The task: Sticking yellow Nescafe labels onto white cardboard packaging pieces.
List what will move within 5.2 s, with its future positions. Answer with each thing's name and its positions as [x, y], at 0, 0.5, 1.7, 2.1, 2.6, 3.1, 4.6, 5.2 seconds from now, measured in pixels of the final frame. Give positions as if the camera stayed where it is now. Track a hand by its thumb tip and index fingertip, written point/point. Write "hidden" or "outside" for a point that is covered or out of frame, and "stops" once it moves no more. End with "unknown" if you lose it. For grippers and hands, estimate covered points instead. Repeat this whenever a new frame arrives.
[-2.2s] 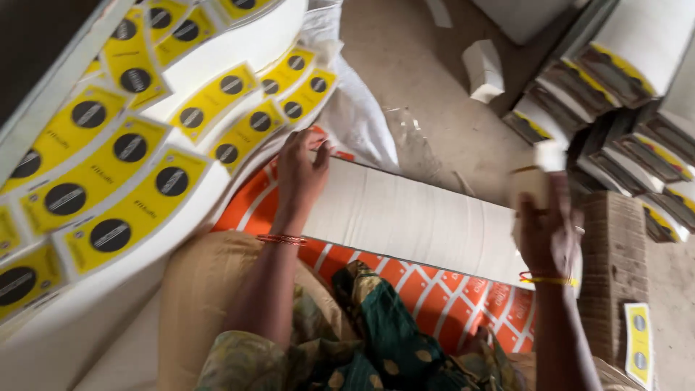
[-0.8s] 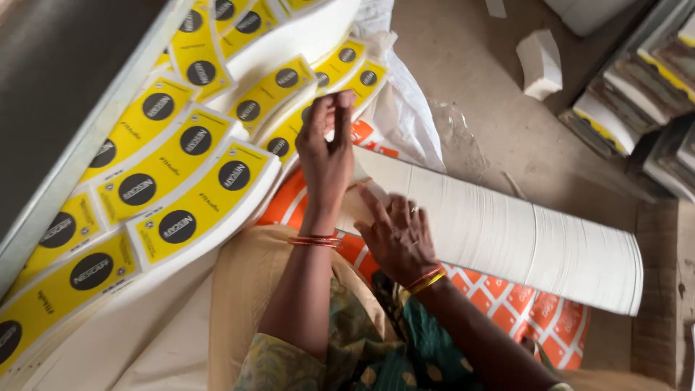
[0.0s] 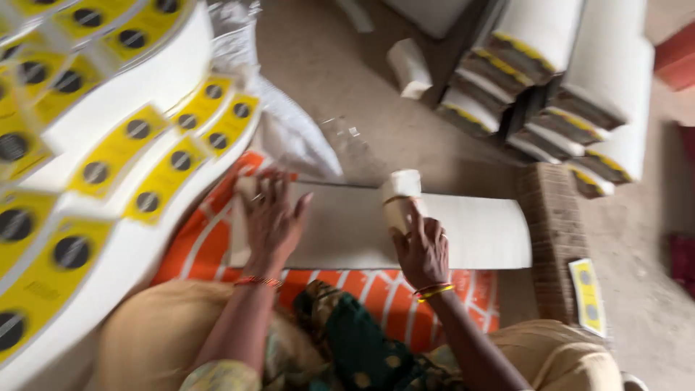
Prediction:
rubber-banded bundle of paper strips: [402, 203] [552, 194] [510, 222] [438, 290] stops
left hand: [307, 196]/[282, 171] [308, 203]/[284, 174] [308, 199]/[281, 175] [307, 196]/[288, 174] [332, 267]/[340, 195] [343, 280]/[330, 192] [325, 205]/[322, 190] [273, 186]/[264, 180]
right hand: [395, 227]/[416, 198] [518, 214]/[543, 195] [504, 237]/[524, 211] [441, 330]/[434, 291] [362, 185]/[356, 182] [368, 189]/[366, 181] [443, 197]/[436, 193] [525, 206]/[515, 200]

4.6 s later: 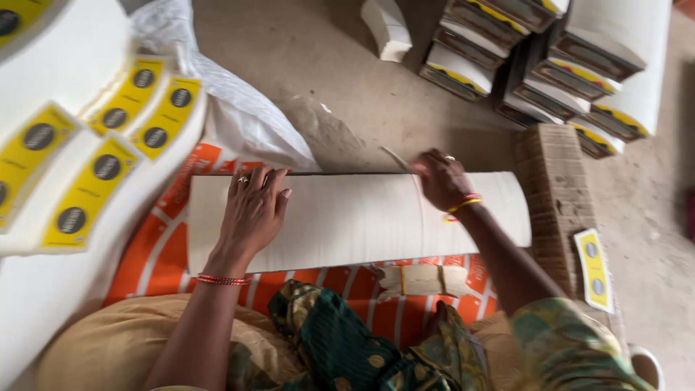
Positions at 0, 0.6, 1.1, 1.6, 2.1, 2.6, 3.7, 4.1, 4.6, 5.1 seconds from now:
yellow Nescafe label: [594, 269] [594, 269] [594, 269] [594, 269] [594, 269] [599, 256] [497, 194] [414, 205] stops
left hand: [287, 193]/[283, 175] [229, 176]/[220, 169] [229, 173]/[220, 175] [226, 171]/[203, 167] [230, 167]/[180, 183] [227, 168]/[185, 185] [233, 163]/[191, 180] stops
right hand: [423, 171]/[416, 167] [517, 172]/[507, 167] [518, 172]/[505, 173] [521, 191]/[522, 191] [520, 189]/[522, 187] [581, 255]/[607, 244] [517, 195]/[531, 174] [418, 211]/[424, 186] [414, 216]/[426, 189] [413, 216]/[426, 190]

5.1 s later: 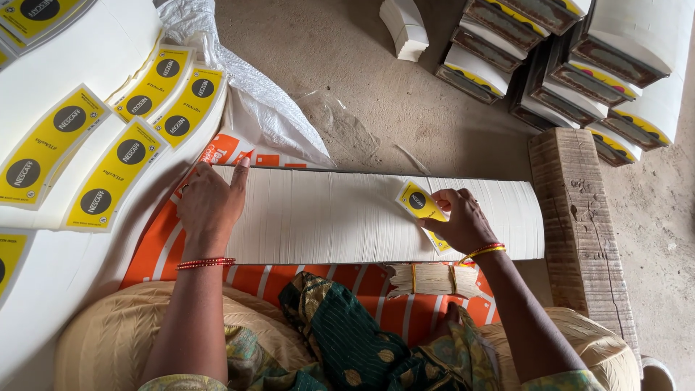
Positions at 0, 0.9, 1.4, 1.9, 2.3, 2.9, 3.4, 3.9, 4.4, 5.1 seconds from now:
yellow Nescafe label: [425, 213] [425, 214] [419, 209] [462, 192] [514, 189] [484, 203] [452, 199] [395, 216] [395, 214] [386, 214]
left hand: [246, 166]/[203, 175] [248, 167]/[199, 168] [247, 166]/[200, 170] [242, 165]/[202, 175] [246, 165]/[201, 170] [246, 167]/[204, 176] [296, 167]/[275, 142] [338, 205]/[331, 175] [366, 217]/[369, 185] [361, 223]/[350, 192]
right hand: [422, 224]/[436, 199] [422, 227]/[438, 200] [419, 227]/[435, 202] [473, 208]/[476, 192] [512, 201]/[524, 196] [486, 216]/[495, 200] [463, 214]/[462, 200] [420, 232]/[418, 220] [407, 227]/[398, 216] [398, 228]/[399, 202]

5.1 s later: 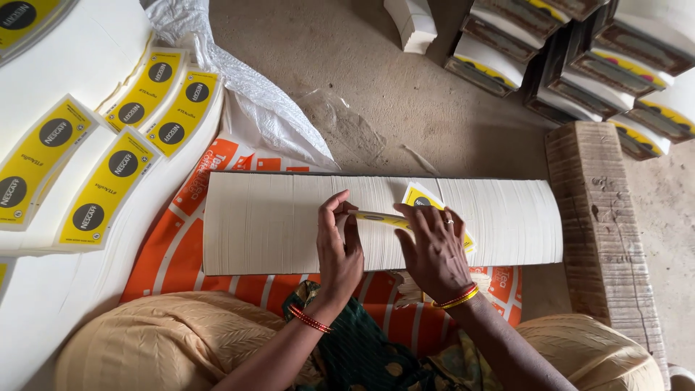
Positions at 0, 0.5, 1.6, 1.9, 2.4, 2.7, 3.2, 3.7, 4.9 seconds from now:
yellow Nescafe label: [382, 218] [370, 221] [396, 224] [398, 220] [511, 190] [567, 206] [556, 194] [550, 197] hidden
left hand: [360, 225]/[348, 194] [356, 227]/[361, 196] [405, 246]/[392, 197] [401, 236]/[380, 192] [228, 168]/[208, 162] [235, 177]/[203, 170] [234, 166]/[200, 184] [231, 164]/[196, 188] [236, 166]/[194, 179]
right hand: [398, 230]/[398, 204] [383, 232]/[377, 214] [388, 235]/[401, 209] [398, 227]/[402, 207] [515, 208]/[527, 183] [558, 191]/[570, 178] [544, 184]/[556, 181] [541, 188]/[548, 188] [474, 195]/[499, 167]

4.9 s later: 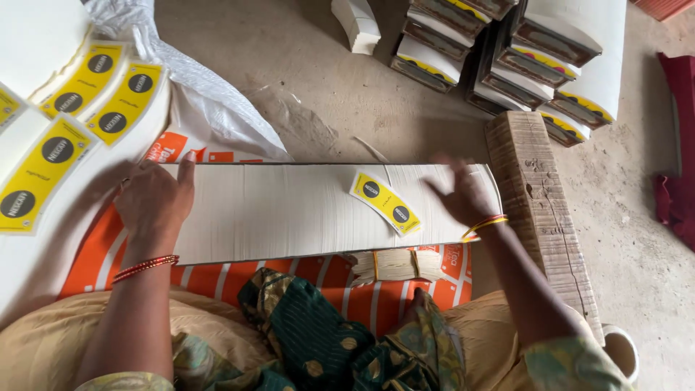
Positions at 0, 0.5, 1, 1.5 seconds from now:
yellow Nescafe label: [386, 202] [364, 198] [344, 201] [357, 196]
left hand: [191, 159]/[146, 175] [284, 155]/[273, 139] [329, 192]/[318, 173] [335, 197]/[329, 191]
right hand: [428, 180]/[449, 153] [368, 201]/[371, 195] [361, 210]/[357, 201] [368, 203]/[366, 192]

